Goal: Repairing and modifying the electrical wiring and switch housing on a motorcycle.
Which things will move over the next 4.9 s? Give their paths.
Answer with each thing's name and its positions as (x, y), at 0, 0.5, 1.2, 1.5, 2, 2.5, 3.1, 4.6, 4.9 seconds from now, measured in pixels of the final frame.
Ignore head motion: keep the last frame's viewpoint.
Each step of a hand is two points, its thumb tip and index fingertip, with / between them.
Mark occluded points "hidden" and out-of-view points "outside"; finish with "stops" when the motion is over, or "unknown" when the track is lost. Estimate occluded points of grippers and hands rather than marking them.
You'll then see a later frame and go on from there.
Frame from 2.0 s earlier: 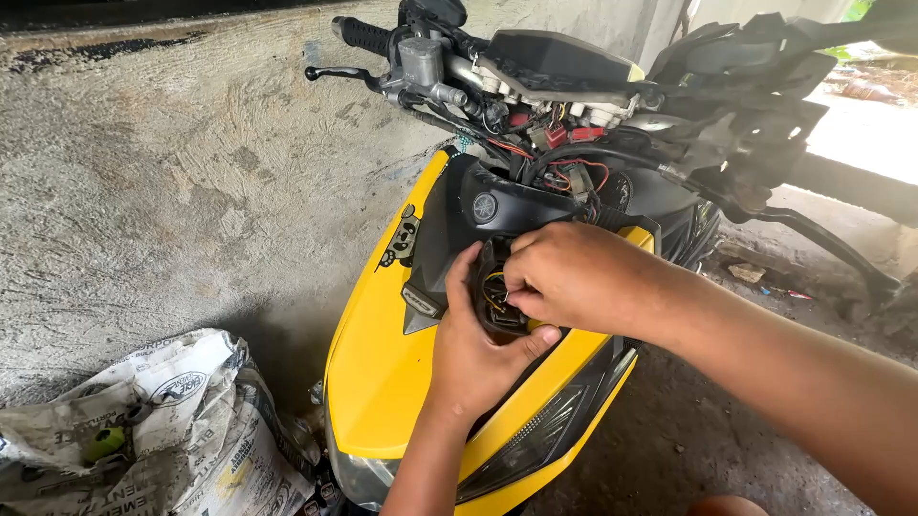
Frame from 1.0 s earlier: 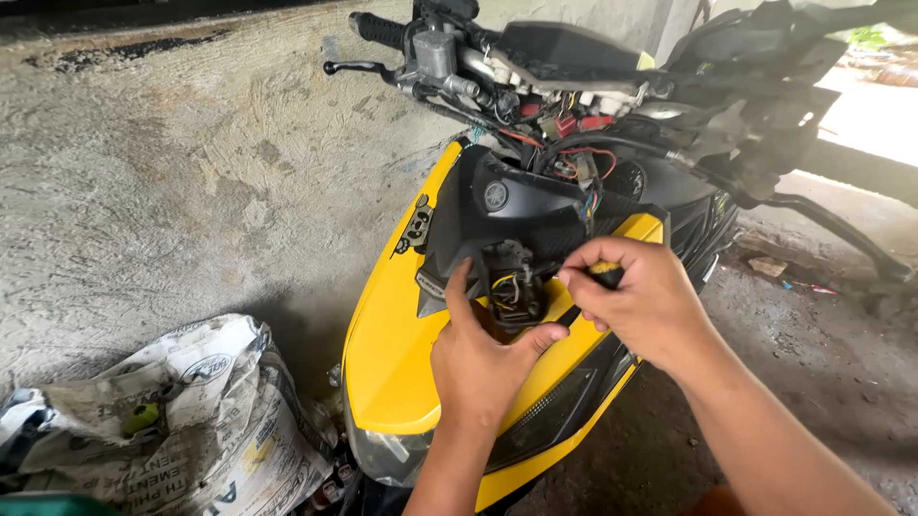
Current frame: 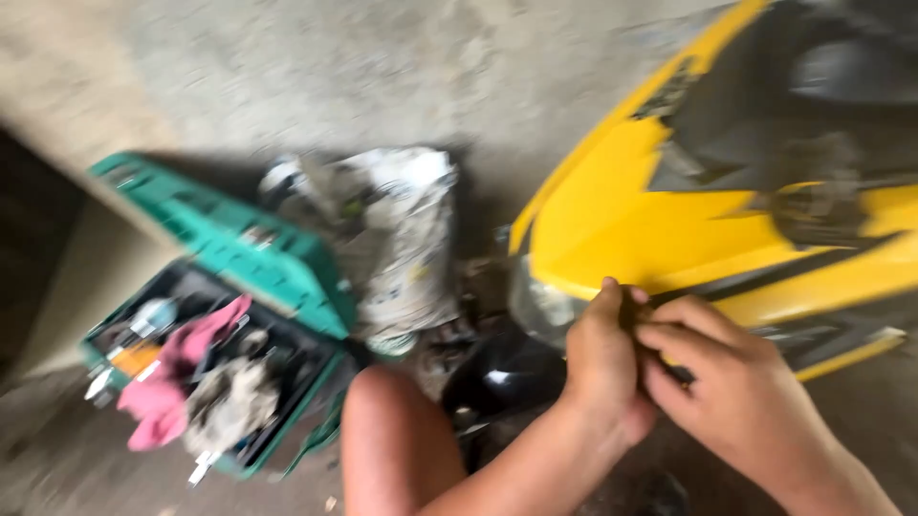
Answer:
yellow and black screwdriver: (674, 370) (450, 291) hidden hidden hidden (345, 357) (347, 359) (328, 348) (327, 347)
dirty gray rag: (229, 403) (229, 403) (229, 403) (229, 403) (229, 403) (229, 403) (229, 403) (199, 419) (200, 419)
left hand: (603, 284)/(639, 298) (382, 287)/(395, 289) (274, 348)/(276, 332) (297, 361)/(308, 355) (301, 365)/(310, 363) (306, 346)/(323, 357) (300, 348)/(319, 352) (280, 395)/(290, 387) (285, 394)/(292, 399)
right hand: (647, 369)/(641, 335) (422, 295)/(410, 297) (327, 351)/(324, 350) (328, 358)/(328, 359) (320, 354)/(313, 351) (304, 329)/(314, 345) (306, 334)/(316, 348) (314, 362)/(322, 358) (313, 360)/(320, 356)

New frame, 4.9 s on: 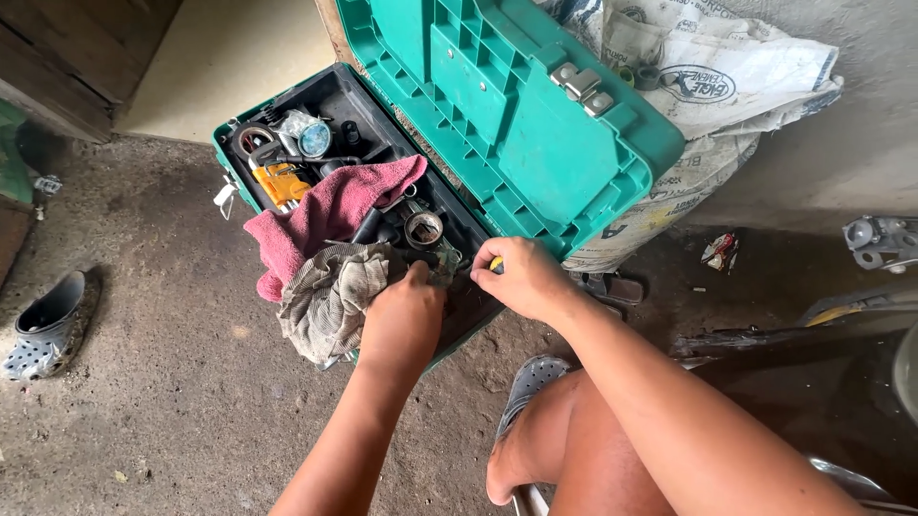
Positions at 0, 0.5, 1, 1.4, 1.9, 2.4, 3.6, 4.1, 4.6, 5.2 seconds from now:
yellow and black screwdriver: (496, 265) (493, 277) (496, 281) (499, 284) (890, 287) hidden hidden hidden hidden hidden
left hand: (432, 305)/(435, 312) (466, 302)/(458, 304) (453, 302)/(464, 296) (465, 292)/(466, 285) (567, 292)/(564, 253) unknown
right hand: (475, 276)/(482, 272) (482, 280)/(476, 273) (499, 305)/(493, 304) (496, 290)/(487, 277) (834, 342)/(851, 331) unknown

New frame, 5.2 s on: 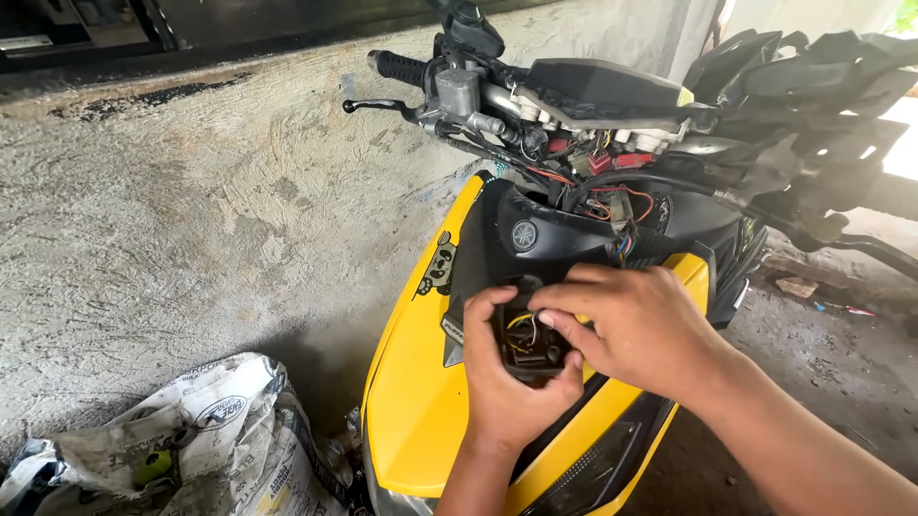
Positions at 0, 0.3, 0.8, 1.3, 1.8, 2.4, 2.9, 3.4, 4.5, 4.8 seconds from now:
yellow and black screwdriver: (579, 318) (580, 315) (570, 310) (571, 312) (571, 301) (579, 288) (593, 277) (640, 278) (664, 334) (668, 340)
switch insert with yellow wires: (524, 331) (532, 332) (526, 326) (528, 328) (526, 322) (534, 313) (543, 304) (599, 306) (629, 369) (626, 372)
left hand: (572, 353)/(509, 292) (574, 357)/(520, 284) (567, 353)/(511, 285) (568, 353)/(508, 288) (577, 357)/(496, 284) (585, 358)/(495, 284) (591, 360)/(496, 285) (591, 376)/(510, 300) stops
right hand: (550, 324)/(538, 307) (549, 323)/(540, 304) (538, 319)/(530, 301) (541, 322)/(531, 305) (542, 316)/(525, 298) (546, 309)/(531, 290) (555, 300)/(541, 286) (598, 298)/(582, 282) (627, 357)/(605, 337) (633, 361)/(609, 338)

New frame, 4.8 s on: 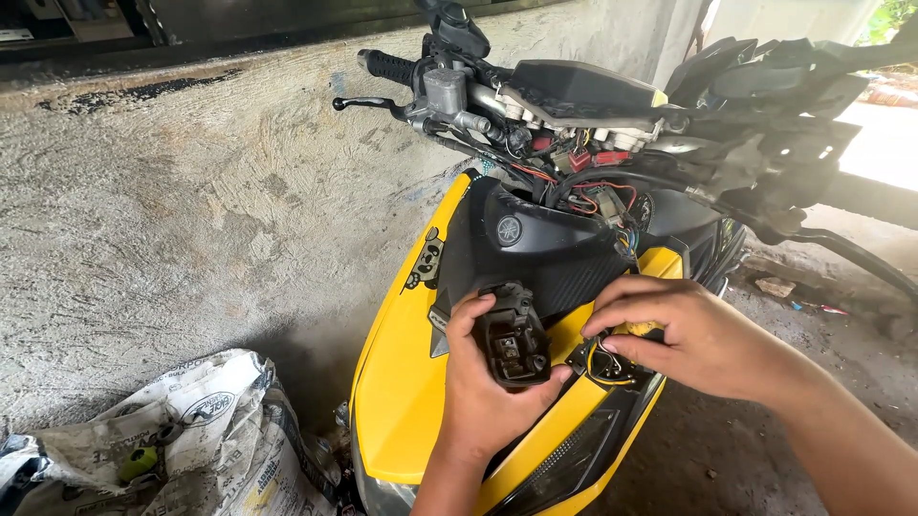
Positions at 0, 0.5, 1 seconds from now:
right hand: (608, 350)/(585, 329) (597, 349)/(578, 325) (601, 332)/(589, 319)

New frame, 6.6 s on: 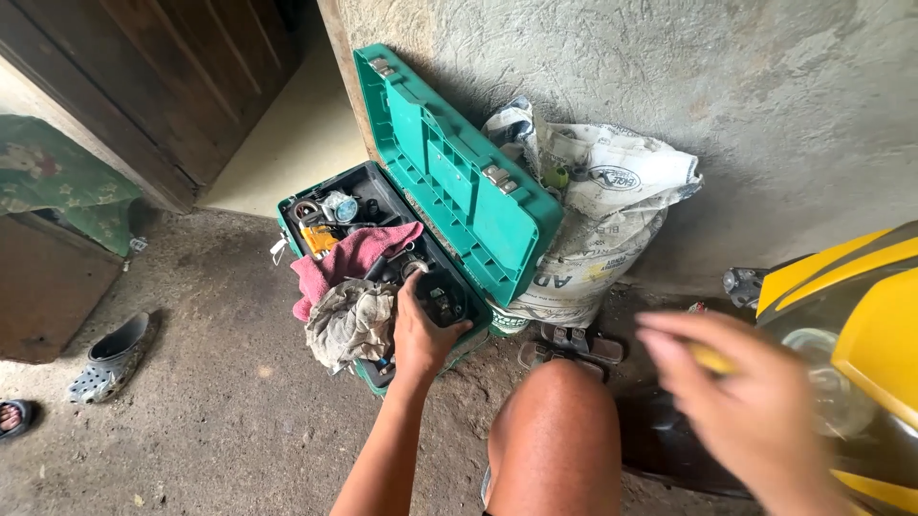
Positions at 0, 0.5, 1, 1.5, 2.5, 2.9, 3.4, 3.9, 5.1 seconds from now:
black switch housing: (440, 298) (443, 307) (454, 296) (458, 297) (452, 303) (440, 314) (431, 327) (430, 325) hidden
yellow and black screwdriver: (710, 358) (474, 279) (483, 272) (485, 275) (483, 278) (470, 288) (449, 295) hidden (510, 289)
dirty gray rag: (351, 322) (351, 322) (351, 322) (338, 321) (298, 286) (371, 218) (349, 239) (350, 248) (350, 248)
pink cloth: (349, 258) (349, 258) (349, 258) (349, 258) (373, 240) (390, 206) (365, 207) stops
left hand: (470, 325)/(416, 270) (467, 345)/(424, 274) (431, 323)/(420, 281) (423, 308)/(421, 284) (336, 256)/(327, 241) (389, 213)/(380, 201) (404, 303)/(406, 281) (395, 296)/(400, 261) (445, 309)/(440, 268)
right hand: (668, 348)/(663, 320) (452, 284)/(450, 266) (466, 270)/(469, 263) (468, 275)/(472, 266) (468, 277)/(474, 269) (455, 287)/(460, 279) (434, 301)/(435, 292) (424, 300)/(421, 289) (478, 274)/(482, 268)

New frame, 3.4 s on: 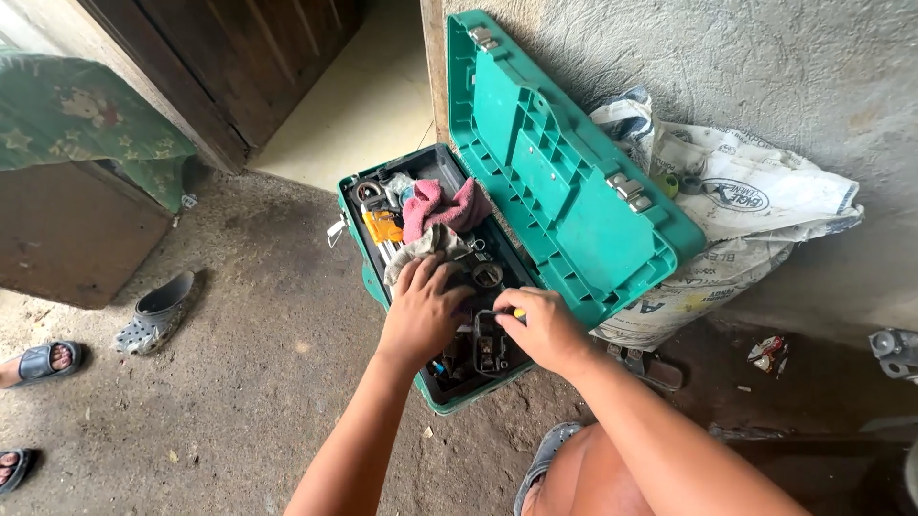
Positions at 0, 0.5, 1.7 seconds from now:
yellow and black screwdriver: (516, 312) hidden (619, 333)
dirty gray rag: (426, 249) (442, 273) (442, 273)
left hand: (463, 314)/(468, 290) (456, 308)/(467, 270) (528, 342)/(524, 290)
right hand: (499, 317)/(500, 307) (487, 313)/(484, 301) (580, 310)/(586, 303)

